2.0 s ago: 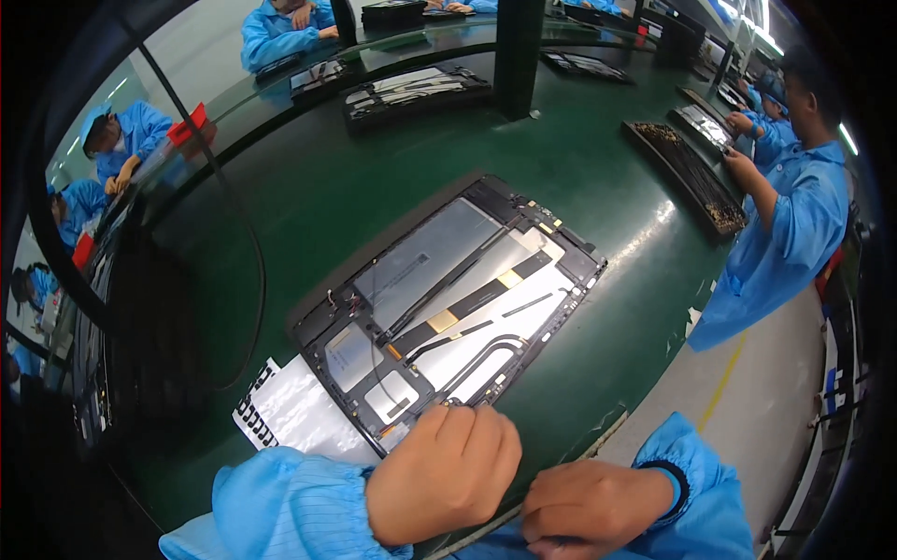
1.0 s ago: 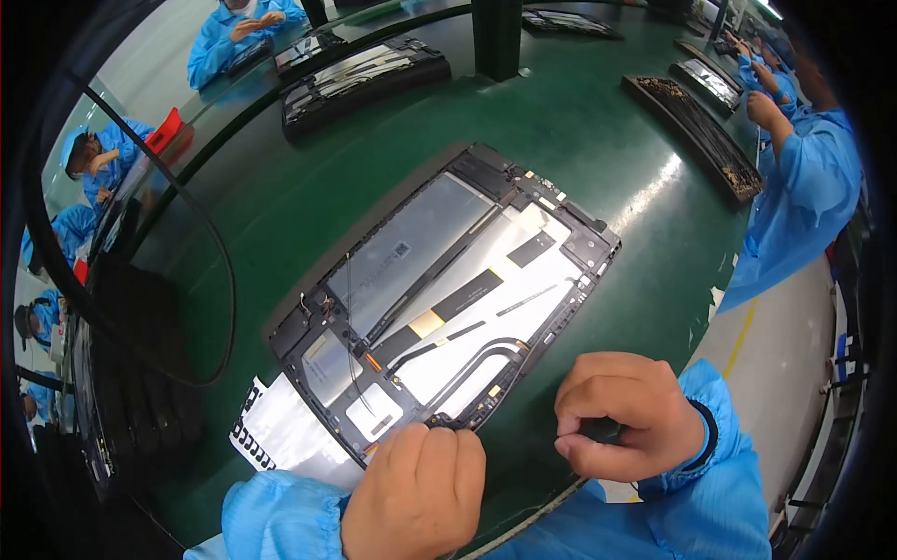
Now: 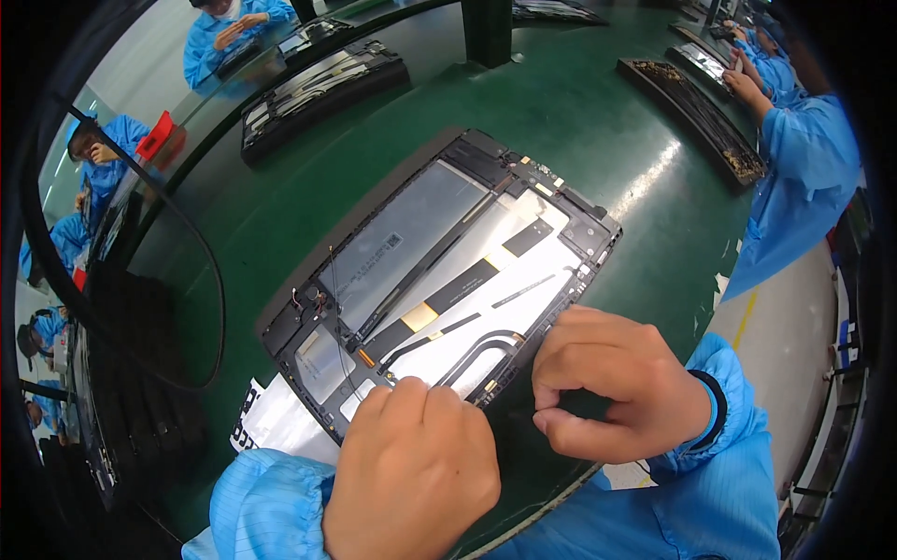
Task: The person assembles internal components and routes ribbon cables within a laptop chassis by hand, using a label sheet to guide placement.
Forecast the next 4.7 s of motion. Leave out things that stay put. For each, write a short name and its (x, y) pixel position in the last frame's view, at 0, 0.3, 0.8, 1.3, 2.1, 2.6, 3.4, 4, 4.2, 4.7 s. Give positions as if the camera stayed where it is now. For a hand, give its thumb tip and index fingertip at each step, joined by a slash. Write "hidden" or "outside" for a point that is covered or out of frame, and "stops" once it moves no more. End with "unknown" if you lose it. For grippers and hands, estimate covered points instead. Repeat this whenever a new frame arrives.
open black laptop chassis on foam pad: (439, 287) (439, 287) (440, 295) (434, 306) (434, 306) (434, 306) (434, 306) (434, 306) (434, 306) (438, 276)
white label sheets with black stickers: (283, 424) (283, 424) (283, 424) (283, 424) (283, 424) (283, 424) (294, 464) (319, 462) (280, 459) (296, 527)
left hand: (453, 436)/(455, 424) (423, 391)/(414, 385) (400, 438)/(415, 420) (423, 458)/(441, 437) (454, 470)/(468, 437) (460, 463)/(469, 442) (339, 500)/(335, 476) (331, 493)/(335, 474) (346, 505)/(344, 482) (499, 414)/(529, 364)

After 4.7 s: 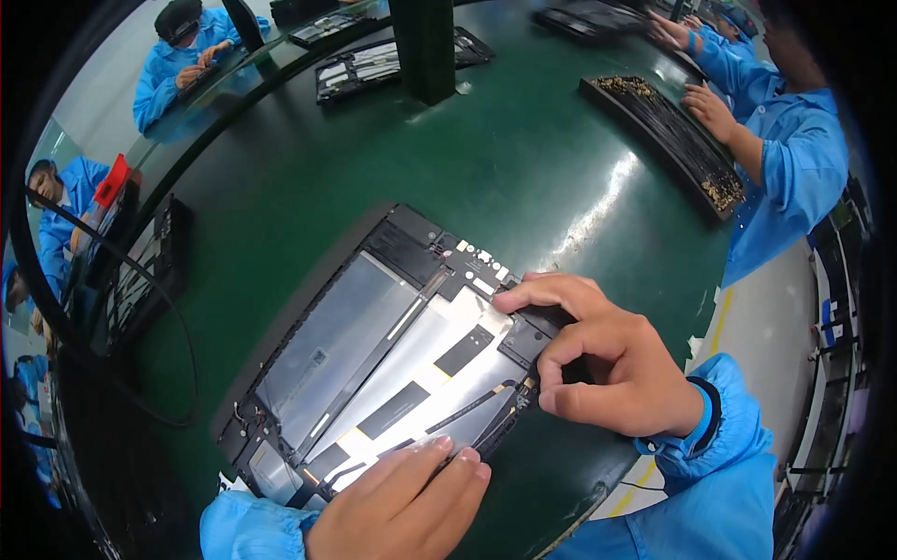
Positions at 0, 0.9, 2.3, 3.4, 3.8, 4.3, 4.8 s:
open black laptop chassis on foam pad: (385, 371) (405, 359) (405, 359) (371, 318) (43, 342) (85, 455) (98, 478)
stack of laptop chassis and foam pads: (120, 468) (120, 468) (120, 468) (120, 468) (120, 468) (120, 468) (121, 491)
left hand: (455, 510)/(478, 475) (485, 506)/(507, 455) (502, 485)/(507, 459) (301, 259)/(293, 222) unknown
right hand: (549, 404)/(550, 396) (552, 409)/(554, 401) (555, 392)/(559, 384) (481, 413)/(520, 394) (58, 255)/(106, 208) (77, 430)/(78, 378) (91, 407)/(110, 370)

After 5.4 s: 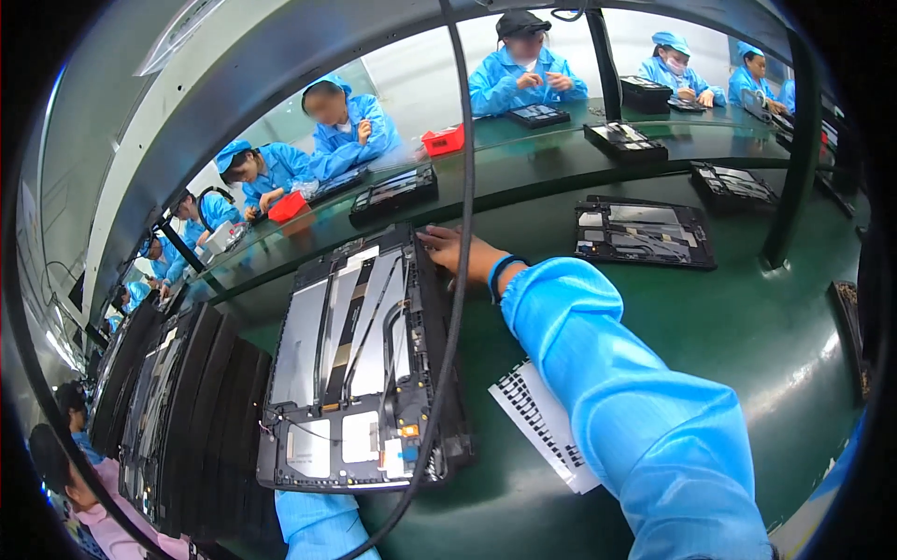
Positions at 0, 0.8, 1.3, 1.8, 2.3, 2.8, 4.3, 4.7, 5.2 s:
open black laptop chassis on foam pad: (353, 357) (359, 361) (366, 377) (392, 377) (384, 361) (340, 356) stops
open black laptop chassis on foam pad: hidden hidden (435, 244) (465, 238) (515, 197) (554, 239) (545, 251) (543, 248) (563, 225)
open black laptop chassis on foam pad: (642, 232) (642, 232) (642, 232) (642, 232) (642, 232) (642, 232) (534, 293) (535, 293) (551, 294)
stack of laptop chassis and foam pads: (371, 381) (369, 384) (375, 389) (393, 394) (390, 380) (367, 369) stops
left hand: (270, 365)/(283, 339) (278, 395)/(280, 370) (328, 353)/(329, 332) (336, 377)/(334, 357) (323, 388)/(314, 363) (341, 508)/(335, 490) (487, 252)/(455, 265) (479, 240)/(463, 268) (500, 219)/(458, 228)
right hand: (442, 286)/(415, 259) (444, 280)/(428, 267) (446, 287)/(433, 275) (462, 234)/(482, 235) (584, 188)/(574, 196) (622, 221)/(610, 238) (602, 237)/(609, 230) (618, 223)/(609, 230) (645, 213)/(635, 207)

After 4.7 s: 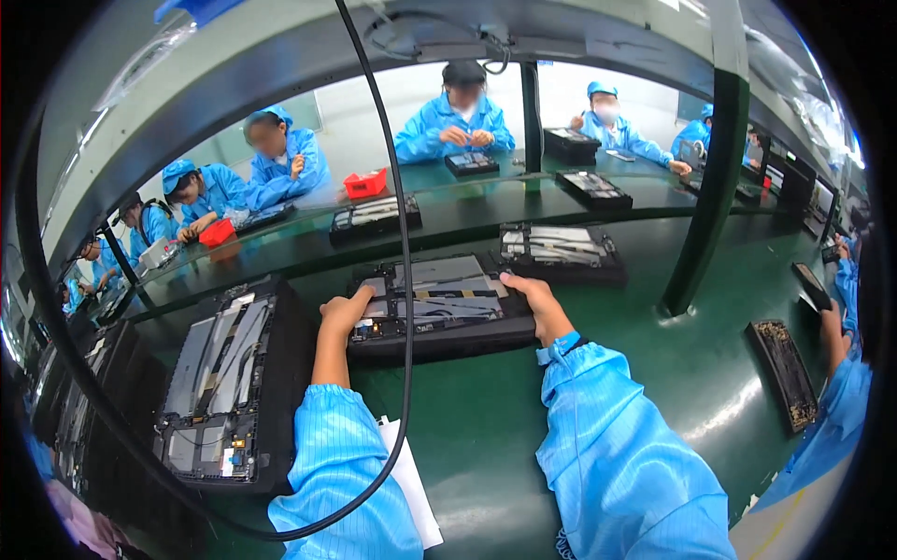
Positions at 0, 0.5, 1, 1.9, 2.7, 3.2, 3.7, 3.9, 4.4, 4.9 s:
open black laptop chassis on foam pad: (432, 297) (444, 276) (577, 405) (594, 442) (586, 444) stops
open black laptop chassis on foam pad: (437, 337) (454, 345) (575, 331) hidden hidden hidden hidden hidden hidden hidden
white label sheets with black stickers: (411, 487) (411, 487) (411, 487) (391, 512) (433, 513) (451, 533) (438, 500) stops
left hand: (368, 286)/(356, 311) (372, 272)/(341, 276) (491, 436)/(464, 392) outside/(393, 529) outside/(442, 551) outside (543, 559)/(580, 529) (546, 558)/(582, 528) (557, 553)/(592, 527) (573, 544)/(593, 523)
right hand: (501, 276)/(494, 282) (522, 267)/(518, 261) (658, 419)/(683, 374) (659, 407)/(669, 401) outside/(469, 559) (600, 551)/(604, 549) (631, 507)/(637, 503) (624, 509)/(627, 505) stops

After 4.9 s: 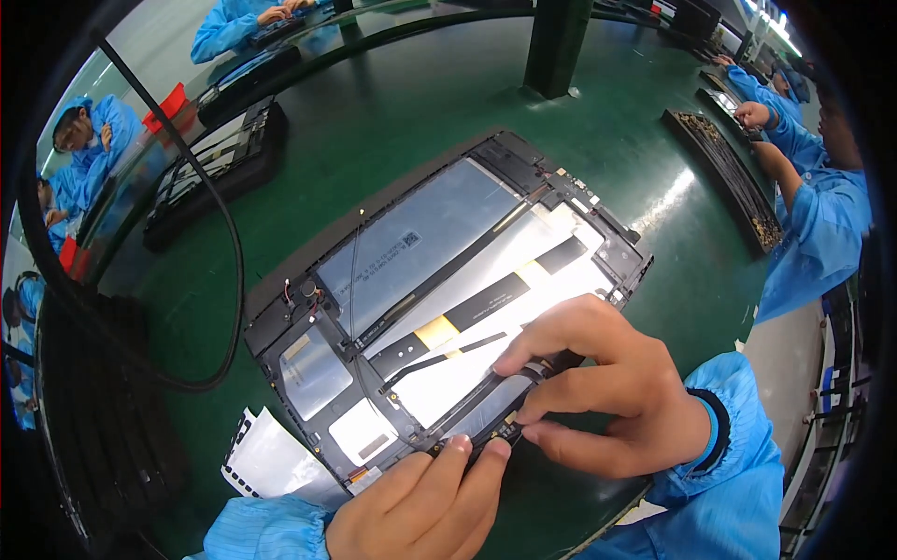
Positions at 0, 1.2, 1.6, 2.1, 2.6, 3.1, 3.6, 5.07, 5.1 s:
open black laptop chassis on foam pad: (446, 308) (446, 308) (446, 308) (445, 298) (457, 297) (476, 276) (476, 276) (452, 286) (437, 292)
white label sheets with black stickers: (278, 461) (305, 476) (309, 468) (322, 477) stops
left hand: (467, 502)/(485, 471) (328, 524)/(325, 506) (323, 522)/(324, 504) (508, 461)/(539, 432) (513, 471)/(541, 428) (548, 400)/(590, 345) (555, 393)/(602, 342) (397, 409)/(281, 333) (391, 427)/(265, 343)
right hand: (540, 432)/(539, 419) (374, 552)/(372, 542) outside (621, 322)/(620, 324) (607, 323)/(606, 315) (610, 318)/(612, 315) (613, 332)/(617, 319) (609, 239)/(612, 228) (606, 231)/(608, 220)

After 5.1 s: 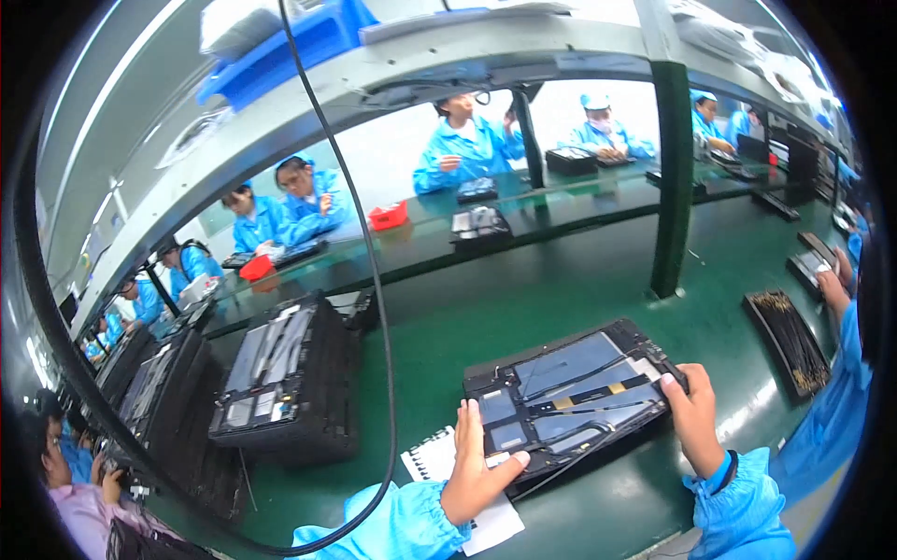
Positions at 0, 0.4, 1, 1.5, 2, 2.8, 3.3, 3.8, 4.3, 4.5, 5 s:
open black laptop chassis on foam pad: (572, 398) (347, 334) (262, 364) (245, 390) (290, 413) (314, 418) (269, 412) (255, 364) stops
open black laptop chassis on foam pad: (350, 308) (350, 308) (350, 308) (350, 308) (350, 308) (282, 275) (430, 285) (482, 259) (470, 260) (536, 301) (596, 412)
stack of laptop chassis and foam pads: (294, 392) (294, 392) (294, 392) (286, 411) (300, 431) (327, 445) (297, 440) (283, 394) stops
left hand: (527, 458)/(470, 401) (333, 434)/(269, 376) (296, 451)/(251, 423) (192, 460)/(178, 443) (202, 479)/(183, 458) (282, 531)/(265, 508) outside/(369, 547) (437, 314)/(412, 313) (444, 289)/(426, 284) (469, 296)/(453, 292) (475, 466)/(472, 443)
right hand: (667, 379)/(672, 374) (451, 254)/(451, 240) (312, 281)/(316, 275) (290, 288)/(300, 289) (363, 307)/(365, 297) (382, 333)/(374, 319) (515, 327)/(510, 307) (551, 307)/(575, 305) (552, 247)/(556, 242) (634, 268)/(635, 259) (675, 371)/(678, 361)

